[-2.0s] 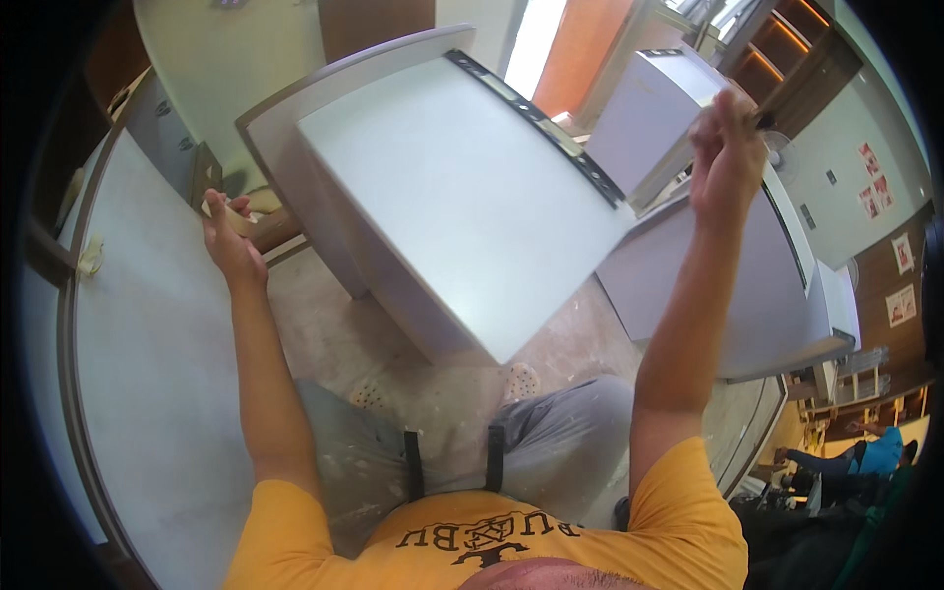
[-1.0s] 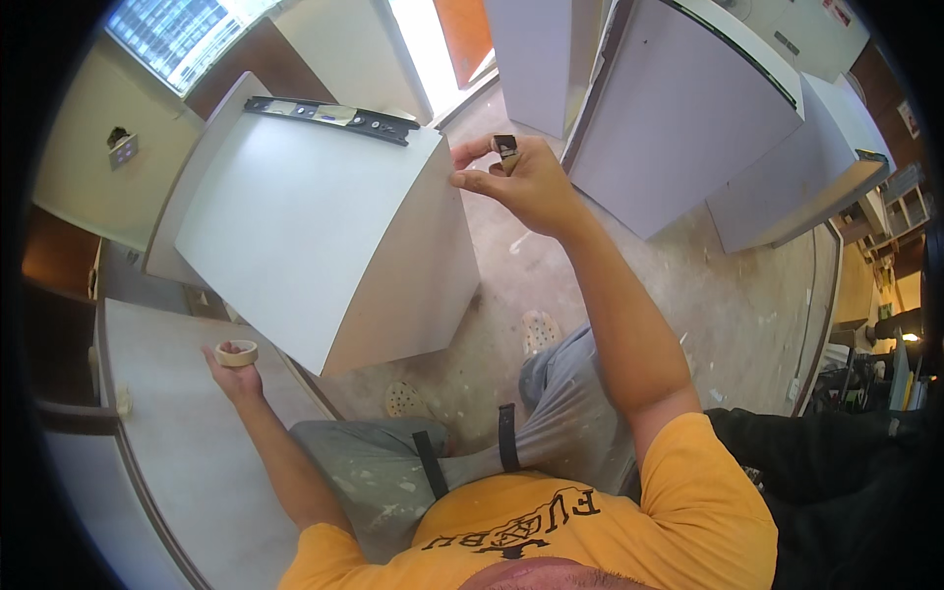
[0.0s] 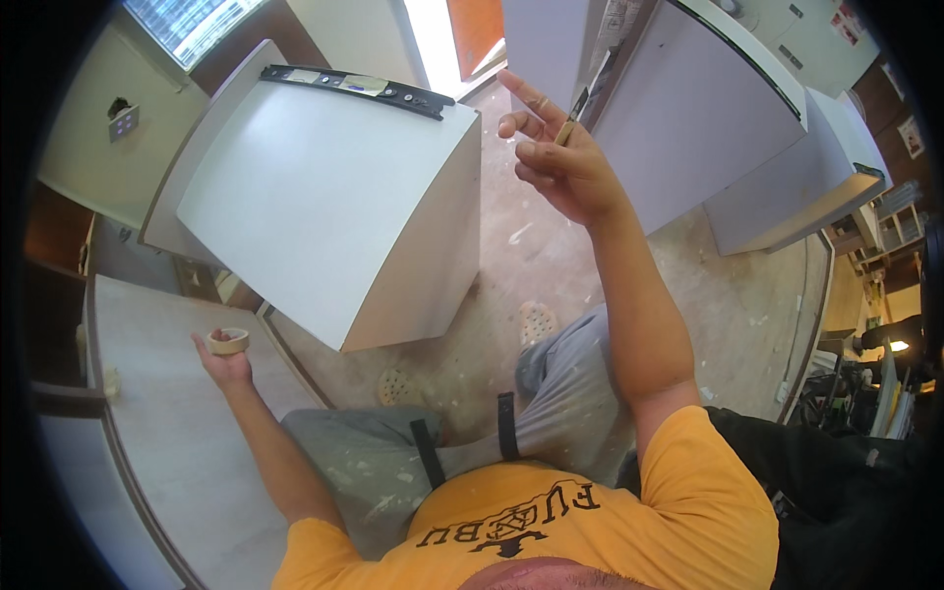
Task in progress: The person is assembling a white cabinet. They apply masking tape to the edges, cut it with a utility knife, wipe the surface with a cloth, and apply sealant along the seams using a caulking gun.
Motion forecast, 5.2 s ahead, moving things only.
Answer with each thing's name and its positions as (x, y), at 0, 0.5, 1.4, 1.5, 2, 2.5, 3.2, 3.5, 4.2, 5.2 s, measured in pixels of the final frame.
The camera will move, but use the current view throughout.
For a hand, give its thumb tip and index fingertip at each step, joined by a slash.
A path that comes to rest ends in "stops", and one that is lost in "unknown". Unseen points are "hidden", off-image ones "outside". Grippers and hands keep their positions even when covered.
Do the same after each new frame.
roll of masking tape: (227, 341) (164, 297) (266, 197) stops
utility blade with tape-wrapped handle: (571, 118) (579, 128) (603, 185) (594, 183) (538, 229) (457, 181) (384, 142) stops
left hand: (190, 335)/(211, 331) (166, 333)/(174, 293) (562, 178)/(513, 82) (546, 164)/(520, 150) (378, 124)/(469, 180) (377, 308)/(398, 329) (511, 328)/(494, 271) (478, 295)/(485, 300) (553, 392)/(534, 425) (546, 379)/(530, 413)
right hand: (524, 145)/(503, 82) (566, 156)/(492, 65) (603, 231)/(443, 111) (594, 241)/(439, 143) (557, 257)/(441, 264) (461, 167)/(429, 87) (599, 275)/(438, 290) (548, 371)/(435, 299) (687, 336)/(682, 341) (660, 369)/(663, 365)

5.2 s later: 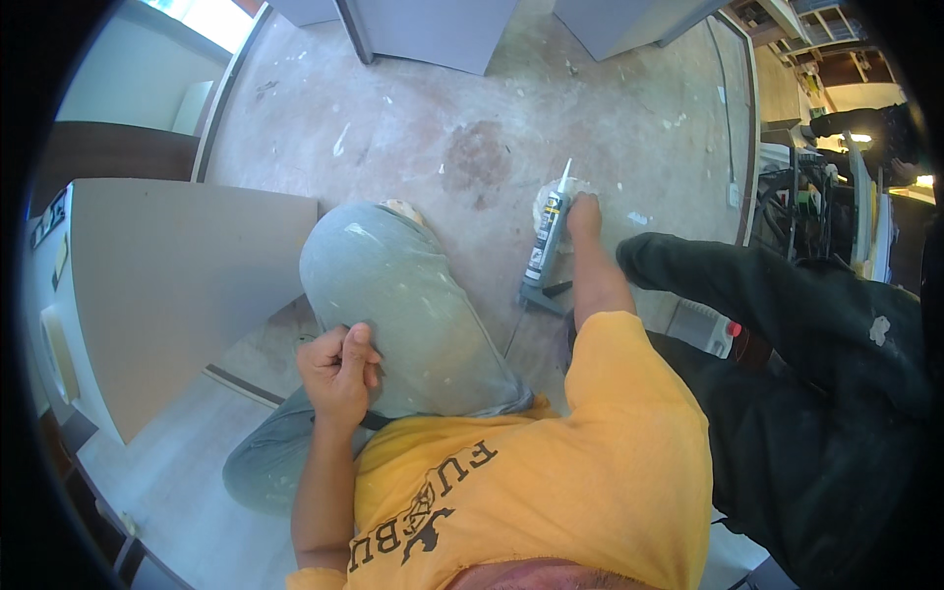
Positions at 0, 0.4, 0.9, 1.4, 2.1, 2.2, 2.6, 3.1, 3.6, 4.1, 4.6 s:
crumpled off-white cloth: (575, 199) (590, 203) (629, 144) (144, 350) (143, 482) (136, 467) (218, 493) (214, 453) (195, 458) (191, 529) (212, 471)
left hand: (357, 322)/(369, 362) (338, 330)/(353, 364) (337, 351)/(345, 336) (130, 279)/(162, 167) (160, 570)/(77, 468) (163, 579)/(90, 463) (225, 528)/(192, 424) (278, 534)/(290, 428) outside/(199, 574) (361, 528)/(293, 481) (164, 476)/(139, 350)
right hand: (574, 206)/(577, 199) (596, 201)/(604, 199) (656, 129)/(626, 110) (272, 495)/(206, 403) (342, 544)/(324, 472) (341, 561)/(338, 499) (156, 532)/(154, 466) (240, 524)/(129, 460) (258, 473)/(214, 409) (336, 552)/(116, 393) (197, 485)/(144, 467)

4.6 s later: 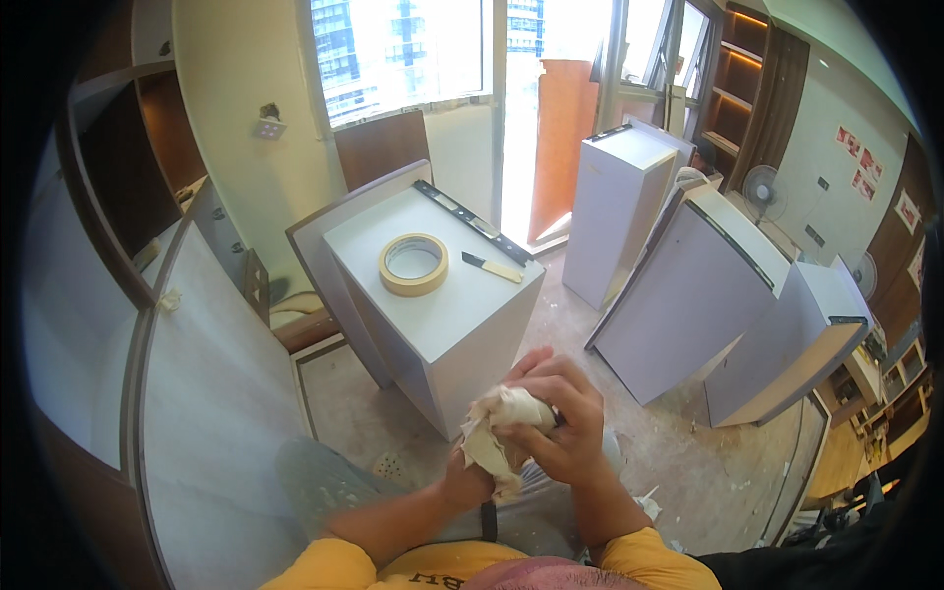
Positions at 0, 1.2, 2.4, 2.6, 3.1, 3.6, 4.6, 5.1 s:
crumpled off-white cloth: (501, 434) (515, 432) (610, 332) (608, 334) (608, 333) (608, 333) (604, 335) (588, 319)
left hand: (490, 403)/(525, 363) (543, 447)/(513, 395) outside/(469, 572) outside outside outside (510, 503)/(483, 503) (419, 520)/(420, 522)
right hand: (496, 428)/(505, 388) (540, 464)/(504, 371) (624, 320)/(623, 306) (624, 320)/(622, 306) (622, 322)/(621, 307) (620, 321)/(618, 305) (616, 324)/(617, 309) (585, 332)/(590, 323)

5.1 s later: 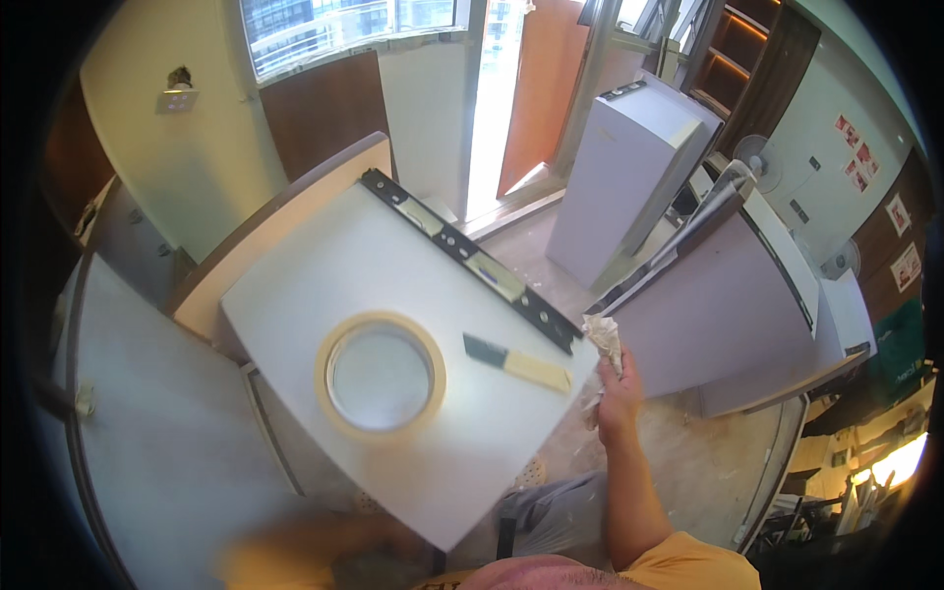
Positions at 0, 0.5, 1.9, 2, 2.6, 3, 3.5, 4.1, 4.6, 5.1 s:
roll of masking tape: (381, 376) (381, 376) (381, 376) (381, 376) (381, 376) (381, 376) (381, 376) (381, 376) (381, 376) (408, 358)
crumpled off-white cloth: (602, 339) (582, 297) (122, 524) (99, 509) hidden hidden hidden (87, 478) hidden hidden
left hand: (416, 548)/(416, 547) (415, 550)/(414, 547) (101, 514)/(92, 479) unknown
right hand: (600, 358)/(603, 342) (580, 312)/(586, 295) (452, 536)/(449, 532) (452, 539)/(447, 535) (468, 540)/(457, 536) (468, 537)/(456, 534) (470, 533)/(457, 530) (470, 530)/(459, 526) (474, 528)/(472, 521) (525, 556)/(529, 549)

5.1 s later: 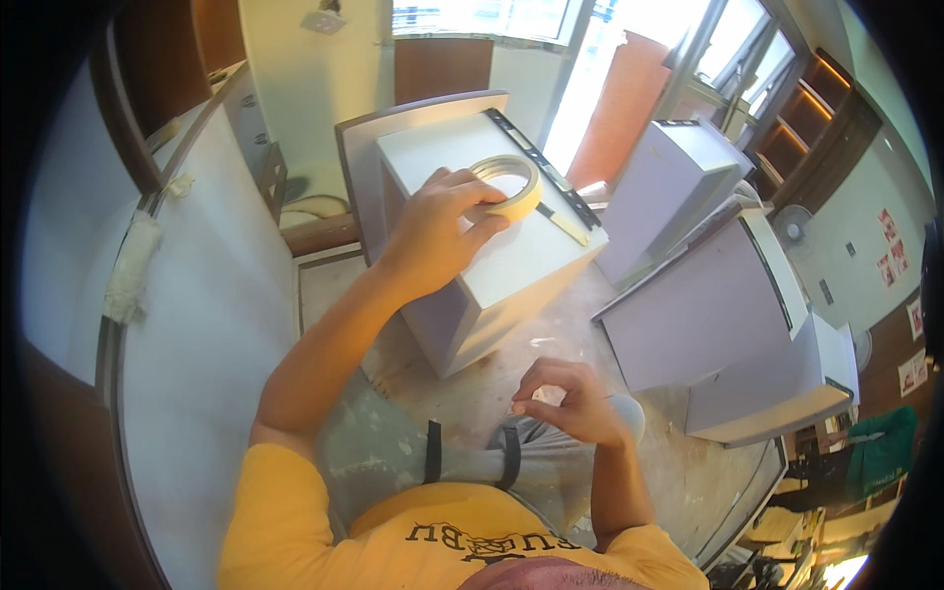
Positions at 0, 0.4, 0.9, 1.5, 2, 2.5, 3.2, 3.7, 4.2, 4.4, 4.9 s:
roll of masking tape: (501, 189) (545, 309) (681, 339) (657, 312) (637, 291) (645, 313) (644, 233) (530, 225) (526, 280) (490, 228) (461, 213)
crumpled off-white cloth: (131, 267) (131, 267) (131, 267) (269, 315) (207, 260) (121, 283) (115, 308) stops
left hand: (499, 229)/(495, 206) (510, 360)/(522, 344) (324, 359)/(319, 357) (328, 363)/(321, 351) (206, 278)/(189, 249) (114, 298)/(105, 295) (391, 260)/(390, 213) (514, 274)/(507, 221) (509, 343)/(512, 285) (513, 302)/(493, 258) (487, 271)/(477, 247)
right hand: (518, 408)/(524, 400) (547, 383)/(573, 269) (680, 337)/(680, 336) (653, 351)/(654, 358) (633, 291)/(628, 294) (642, 306)/(634, 307) (595, 272)/(604, 258) (516, 282)/(515, 259) (555, 261)/(546, 214) (560, 258)/(599, 189) (502, 269)/(544, 261)

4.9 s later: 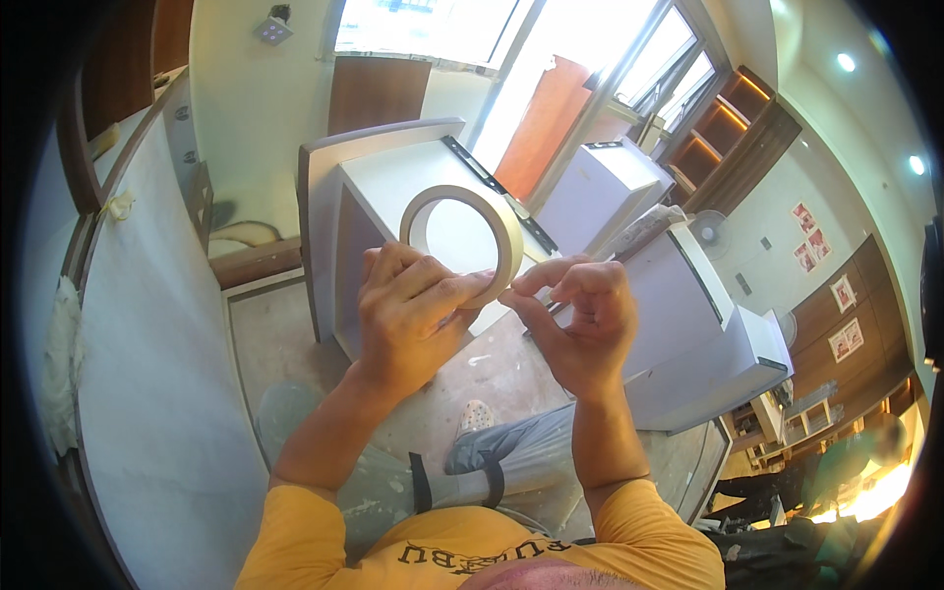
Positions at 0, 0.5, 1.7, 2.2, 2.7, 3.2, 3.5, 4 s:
right hand: (506, 299)/(553, 290) (505, 295)/(538, 290) (510, 287)/(532, 289) (503, 290)/(529, 292) (504, 289)/(523, 291) (504, 286)/(520, 288) (502, 284)/(520, 287) (497, 284)/(511, 287)

